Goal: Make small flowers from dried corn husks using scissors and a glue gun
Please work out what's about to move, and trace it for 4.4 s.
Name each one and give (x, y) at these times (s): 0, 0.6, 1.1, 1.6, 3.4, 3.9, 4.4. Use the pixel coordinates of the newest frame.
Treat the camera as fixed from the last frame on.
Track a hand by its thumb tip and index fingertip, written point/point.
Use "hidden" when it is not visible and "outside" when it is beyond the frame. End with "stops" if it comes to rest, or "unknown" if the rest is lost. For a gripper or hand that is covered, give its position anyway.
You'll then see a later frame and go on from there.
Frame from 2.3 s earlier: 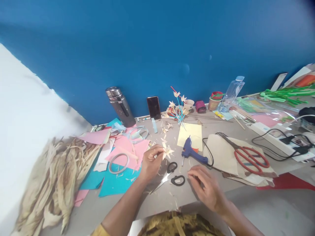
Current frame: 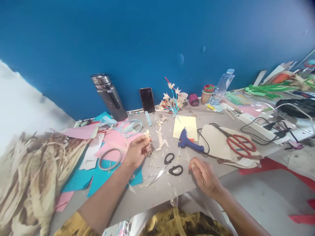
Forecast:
small corn husk flower: (147, 135) (147, 134) (140, 129) (129, 127) hidden hidden hidden
left hand: (150, 139)/(148, 141) (150, 138)/(147, 141) (145, 134)/(141, 137) (135, 130)/(130, 133) unknown
right hand: (194, 164)/(192, 171) (189, 163)/(184, 165) (193, 165)/(198, 178) (192, 164)/(190, 166) unknown

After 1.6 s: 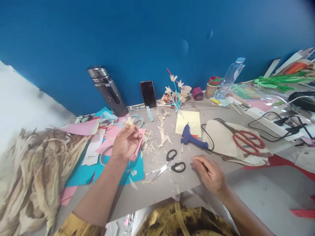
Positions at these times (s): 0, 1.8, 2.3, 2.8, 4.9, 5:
small corn husk flower: (129, 123) hidden hidden hidden (111, 116) (110, 116)

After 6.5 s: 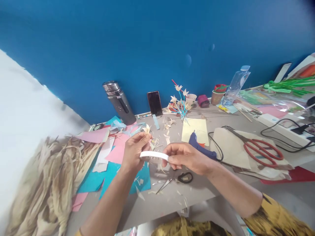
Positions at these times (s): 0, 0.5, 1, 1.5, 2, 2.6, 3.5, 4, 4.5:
small corn husk flower: (147, 130) (146, 135) (144, 137) (144, 136) (144, 135) (151, 140) (149, 139) stops
white tape roll: (154, 157) (154, 162) (154, 162) (155, 164) (158, 150) (157, 162) (156, 163) (157, 165) (159, 159)
left hand: (152, 134)/(150, 139) (151, 139)/(148, 144) (146, 141)/(144, 143) (146, 140)/(144, 142) (149, 140)/(147, 143) (151, 143)/(147, 146) stops
right hand: (167, 161)/(164, 162) (169, 168)/(158, 167) (156, 161)/(162, 160) (167, 150)/(168, 159) (165, 149)/(166, 150) (159, 166)/(161, 175) (161, 168)/(160, 177) (167, 174)/(160, 177) (174, 165)/(169, 170)

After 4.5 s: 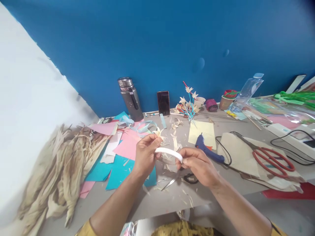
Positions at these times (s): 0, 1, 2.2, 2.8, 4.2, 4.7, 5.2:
small corn husk flower: (158, 134) (161, 135) (160, 135) (165, 144) (165, 139) (165, 138) (173, 144)
white tape roll: (168, 156) (168, 163) (168, 160) (167, 162) (169, 162) (172, 159) (172, 163)
left hand: (163, 137)/(158, 142) (165, 140)/(159, 144) (165, 138)/(158, 144) (167, 145)/(165, 148) (165, 141)/(162, 144) (167, 142)/(163, 145) (169, 146)/(169, 149)
right hand: (183, 163)/(177, 168) (182, 168)/(170, 168) (177, 167)/(173, 173) (169, 167)/(174, 174) (178, 166)/(177, 172) (181, 164)/(178, 172) (177, 166)/(176, 175)

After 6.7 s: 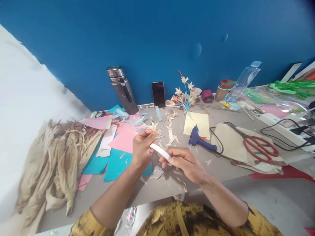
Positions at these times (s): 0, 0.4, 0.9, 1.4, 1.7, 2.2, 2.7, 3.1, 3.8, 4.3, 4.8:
small corn husk flower: (154, 128) (150, 128) (149, 127) (150, 128) (141, 122) (139, 122) (140, 121) (121, 118) (123, 121) (119, 120) (132, 131)
white tape roll: (160, 153) (160, 151) (159, 151) (159, 151) (153, 145) (150, 143) (151, 145) (140, 136) (142, 138) (140, 138) (138, 145)
small black-handled scissors: (166, 172) (166, 172) (166, 172) (166, 172) (166, 172) (166, 172) (173, 166) (180, 159) (160, 153) (163, 152) (173, 158)
left hand: (158, 131)/(153, 136) (156, 130)/(149, 134) (154, 131)/(148, 133) (153, 132)/(147, 133) (149, 127)/(142, 130) (145, 125)/(143, 128) (145, 124)/(140, 128) (128, 120)/(124, 124) (127, 123)/(122, 127) (126, 121)/(120, 126) (135, 133)/(132, 135)
right hand: (169, 160)/(161, 165) (172, 160)/(163, 161) (172, 157)/(166, 153) (170, 153)/(172, 160) (177, 152)/(178, 157) (185, 150)/(184, 159) (185, 159)/(181, 160) (189, 161)/(181, 165) (156, 162)/(160, 171) (157, 161)/(166, 172) (171, 167)/(182, 173)

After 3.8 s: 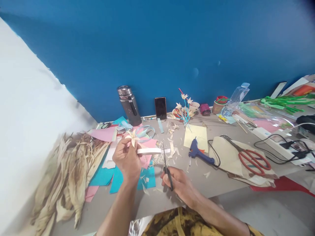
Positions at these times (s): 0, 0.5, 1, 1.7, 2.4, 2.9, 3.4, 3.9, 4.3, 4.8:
small corn husk flower: (133, 137) (129, 136) (138, 143) (162, 160) (152, 147) (154, 151) (155, 158) (173, 165) stops
white tape roll: (149, 152) (147, 152) (143, 157) stops
small black-handled scissors: (166, 168) (167, 166) (176, 171) (177, 172) (176, 173) (175, 178) (180, 181) stops
left hand: (137, 139)/(132, 142) (135, 137)/(129, 140) (141, 146)/(137, 148) (165, 164)/(160, 165) (155, 151)/(151, 152) (158, 156)/(153, 159) (159, 160)/(160, 165) (170, 165)/(171, 169) (175, 165)/(174, 167) (174, 167)/(172, 171)
right hand: (161, 175)/(164, 183) (161, 174)/(170, 184) (174, 179)/(184, 185) (183, 177)/(187, 177) (184, 181)/(185, 176) (181, 180)/(180, 175) (172, 166)/(172, 170) (176, 163)/(174, 163) (178, 160)/(178, 163) (185, 160)/(185, 165)

